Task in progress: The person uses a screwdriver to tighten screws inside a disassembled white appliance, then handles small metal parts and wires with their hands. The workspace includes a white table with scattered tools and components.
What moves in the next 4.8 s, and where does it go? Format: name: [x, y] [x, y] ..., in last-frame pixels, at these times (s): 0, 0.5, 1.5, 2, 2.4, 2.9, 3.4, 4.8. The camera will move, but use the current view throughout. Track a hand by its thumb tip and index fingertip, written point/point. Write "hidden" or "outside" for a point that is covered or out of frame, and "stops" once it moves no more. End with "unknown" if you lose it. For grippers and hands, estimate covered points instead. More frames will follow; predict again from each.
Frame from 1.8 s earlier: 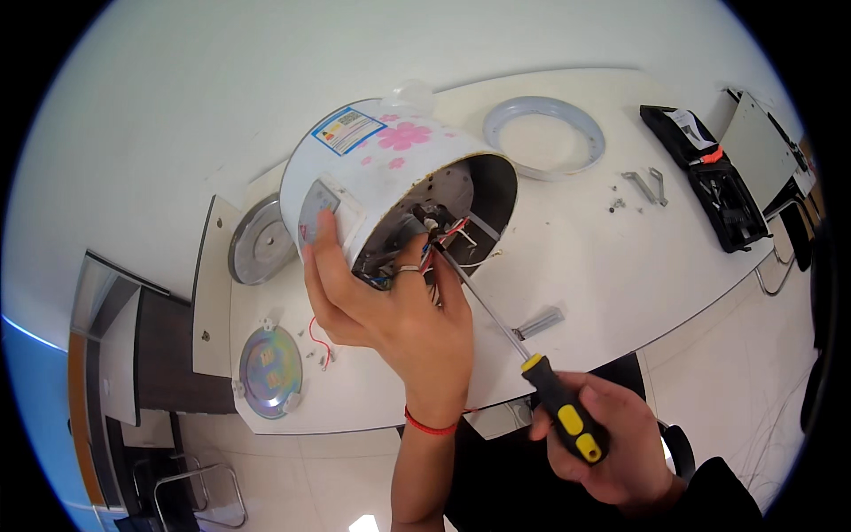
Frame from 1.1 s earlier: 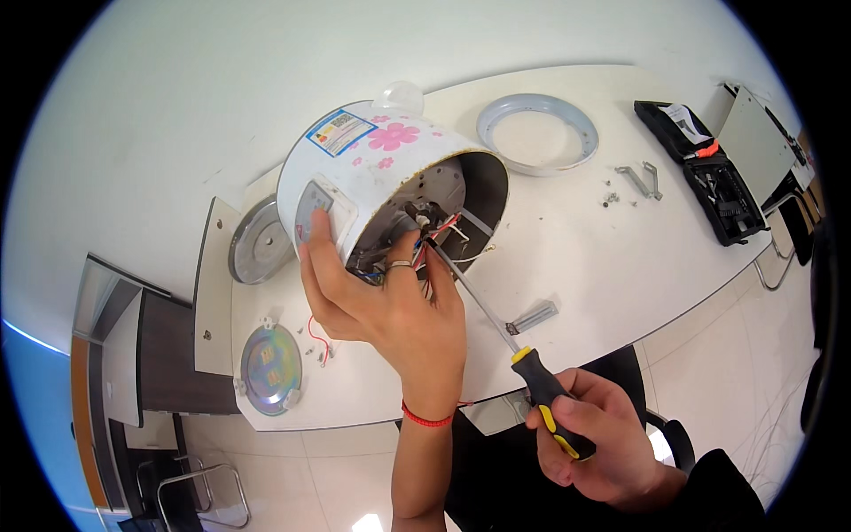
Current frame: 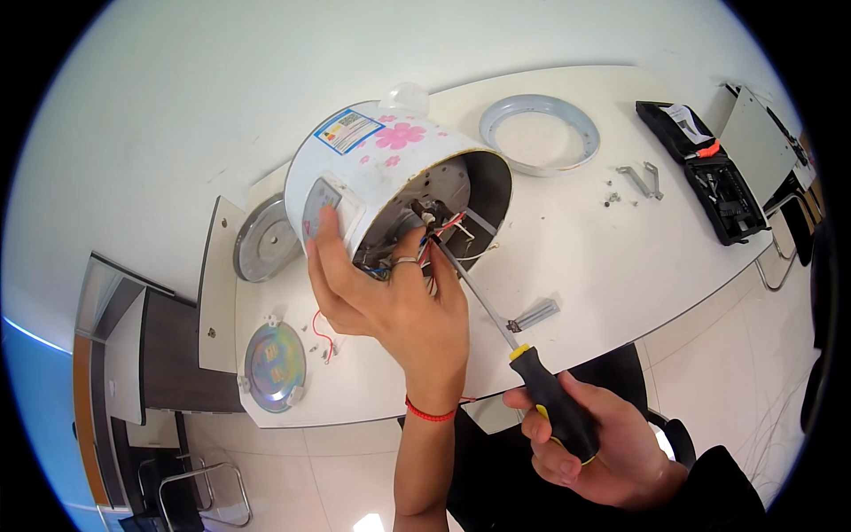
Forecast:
right hand: [563, 373]/[520, 397] [568, 370]/[528, 400] [557, 377]/[513, 415] [566, 369]/[533, 411] [562, 372]/[520, 406] [559, 381]/[512, 407] [551, 373]/[508, 398] [562, 378]/[517, 393]

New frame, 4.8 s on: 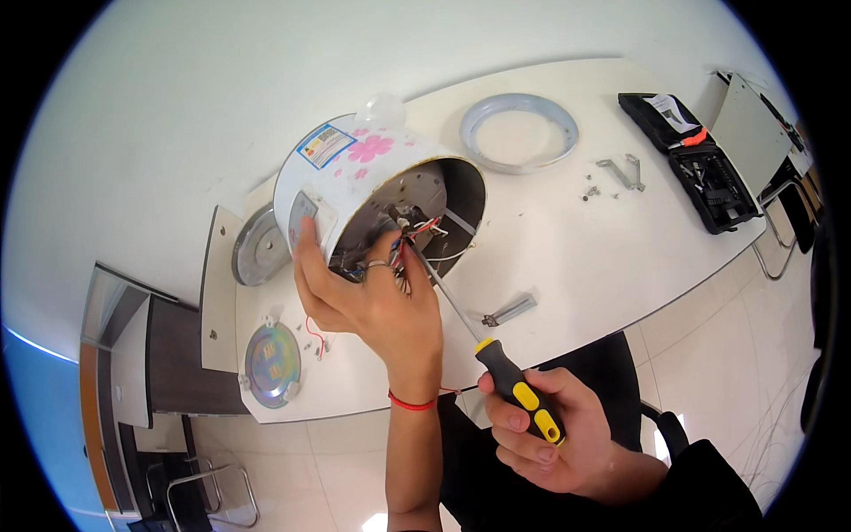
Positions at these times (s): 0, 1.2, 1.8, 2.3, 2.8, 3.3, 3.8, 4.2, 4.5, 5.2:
black and yellow screwdriver: [489, 351] [643, 194] [638, 200] [637, 201] [623, 223] [613, 237] [609, 241] stops
short red wire: [314, 334] [314, 334] [314, 334] [314, 334] [314, 334] [314, 334] [306, 330] [310, 327] [318, 323] [359, 331]
left hand: [400, 251]/[396, 236] [370, 318]/[361, 312] [374, 318]/[373, 313] [375, 321]/[374, 315] [409, 315]/[407, 309] [332, 342]/[322, 335] [329, 343]/[313, 332] [330, 344]/[323, 331] [332, 345]/[331, 335] [369, 342]/[360, 332]
right hand: [535, 368]/[487, 383] [641, 215]/[639, 206] [637, 220]/[638, 206] [641, 227]/[638, 209] [639, 245]/[633, 222] [632, 256]/[626, 234] [631, 259]/[622, 240] [630, 260]/[623, 240] [630, 261]/[623, 242] [636, 257]/[627, 238]

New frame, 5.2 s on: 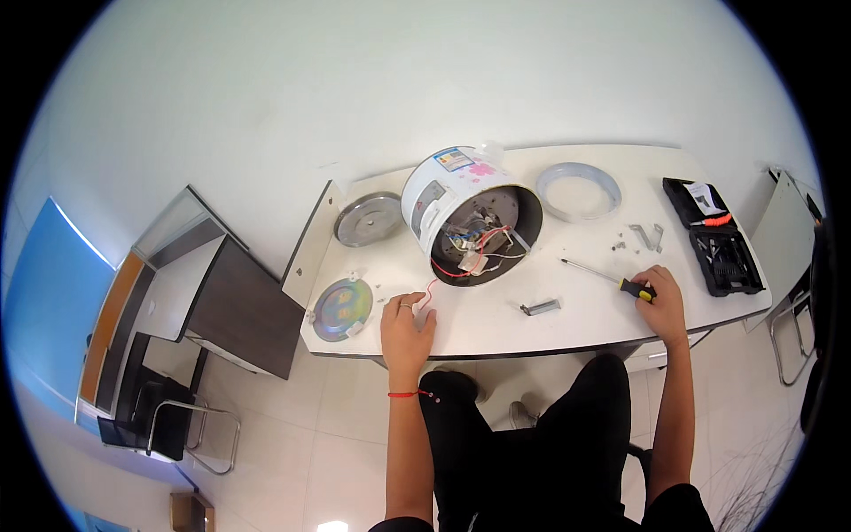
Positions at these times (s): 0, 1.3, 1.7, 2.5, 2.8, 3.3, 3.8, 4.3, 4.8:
left hand: [428, 313]/[425, 302] [425, 316]/[426, 307] [414, 322]/[404, 306] [587, 462]/[579, 440] [592, 470]/[579, 447] [480, 355]/[478, 355] [456, 343]/[458, 331] [426, 349]/[436, 320] [428, 337]/[419, 318]
right hand: [645, 301]/[640, 284] [639, 297]/[637, 277] [639, 286]/[650, 263] [545, 449]/[522, 403] [547, 457]/[522, 401] [657, 294]/[653, 278] [650, 254]/[645, 244] [647, 245]/[648, 243] [652, 247]/[654, 245]

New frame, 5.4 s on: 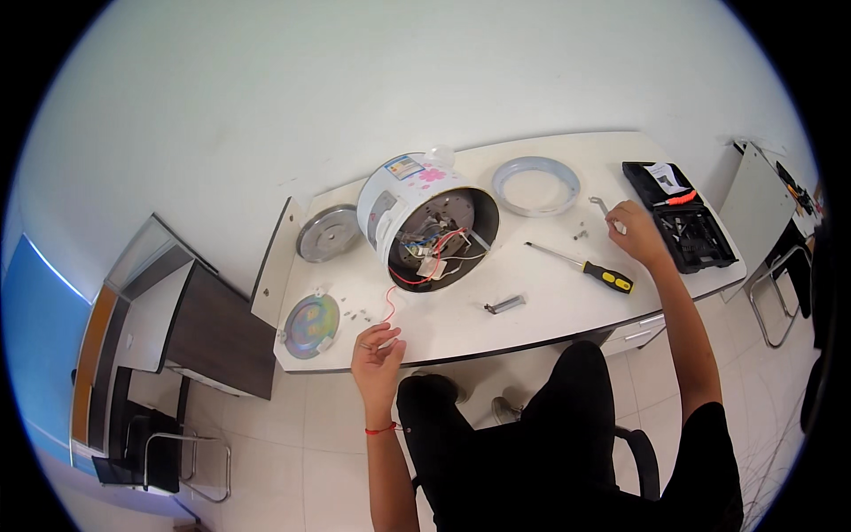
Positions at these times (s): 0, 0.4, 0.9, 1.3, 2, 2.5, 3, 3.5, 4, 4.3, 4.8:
bent metal bracket: [604, 209] [562, 238] [478, 381] [474, 394] [470, 387] [487, 400] [489, 415] [487, 423] [488, 430] [491, 428] [501, 412]
left hand: [401, 344]/[391, 332] [389, 333]/[382, 323] [450, 367]/[466, 347] [443, 385]/[473, 383] [458, 387]/[464, 376] [463, 397]/[475, 388] [459, 405]/[480, 403] [450, 418]/[480, 413] [450, 424]/[484, 419] [449, 423]/[484, 418] [460, 407]/[492, 401]
right hand: [612, 226]/[611, 222] [587, 266]/[584, 260] [501, 385]/[497, 377] [500, 390]/[499, 380] [498, 394]/[509, 380] [493, 412]/[510, 397] [494, 432]/[514, 423] [494, 444]/[508, 433] [497, 448]/[513, 434] [500, 444]/[512, 429] [509, 426]/[515, 412]

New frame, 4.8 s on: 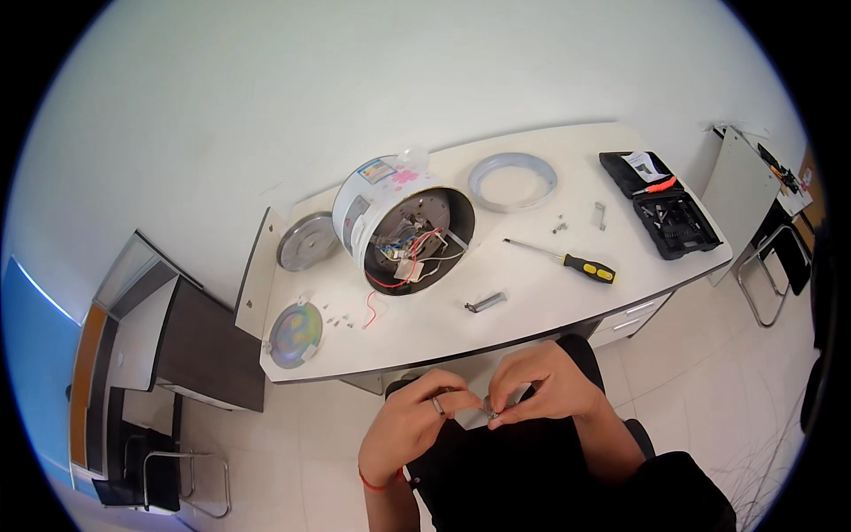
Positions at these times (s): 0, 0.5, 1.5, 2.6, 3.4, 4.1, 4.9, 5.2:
bent metal bracket: [484, 411] [485, 294] [487, 286] [487, 286] [483, 286] [480, 286] [451, 228] [445, 229]
left hand: [445, 408]/[476, 400] [459, 305]/[477, 289] [463, 302]/[477, 283] [465, 298]/[477, 282] [465, 296]/[471, 286] [461, 293]/[468, 285] [440, 298]/[431, 275] [442, 299]/[438, 279]
right hand: [496, 425]/[500, 410] [494, 301]/[496, 287] [498, 275]/[496, 292] [497, 279]/[497, 289] [494, 279]/[495, 284] [490, 286]/[491, 283] [466, 232]/[471, 220] [455, 222]/[461, 213]

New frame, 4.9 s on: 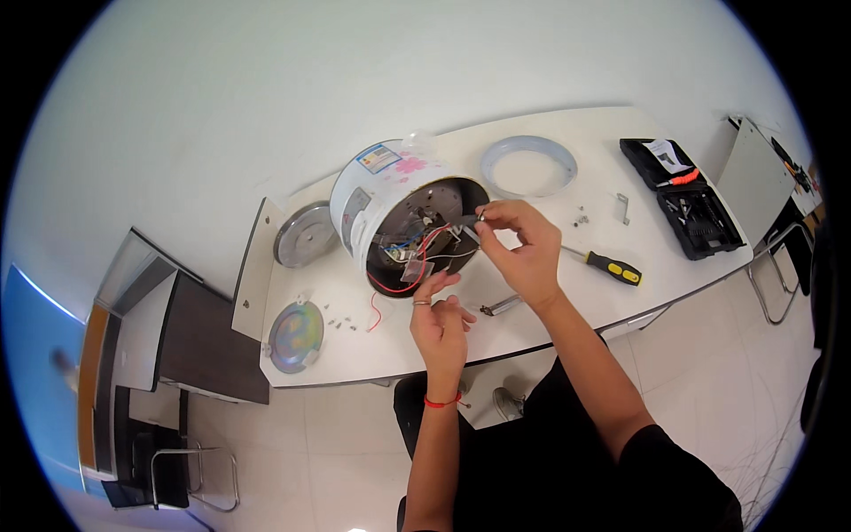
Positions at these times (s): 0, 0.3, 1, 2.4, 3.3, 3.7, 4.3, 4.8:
bent metal bracket: [464, 222] [457, 223] [455, 263] [465, 255] [451, 260] stops
right hand: [481, 228]/[487, 214] [469, 215]/[475, 206] [466, 236]/[466, 233] [474, 227]/[473, 225] [468, 242]/[461, 233] stops

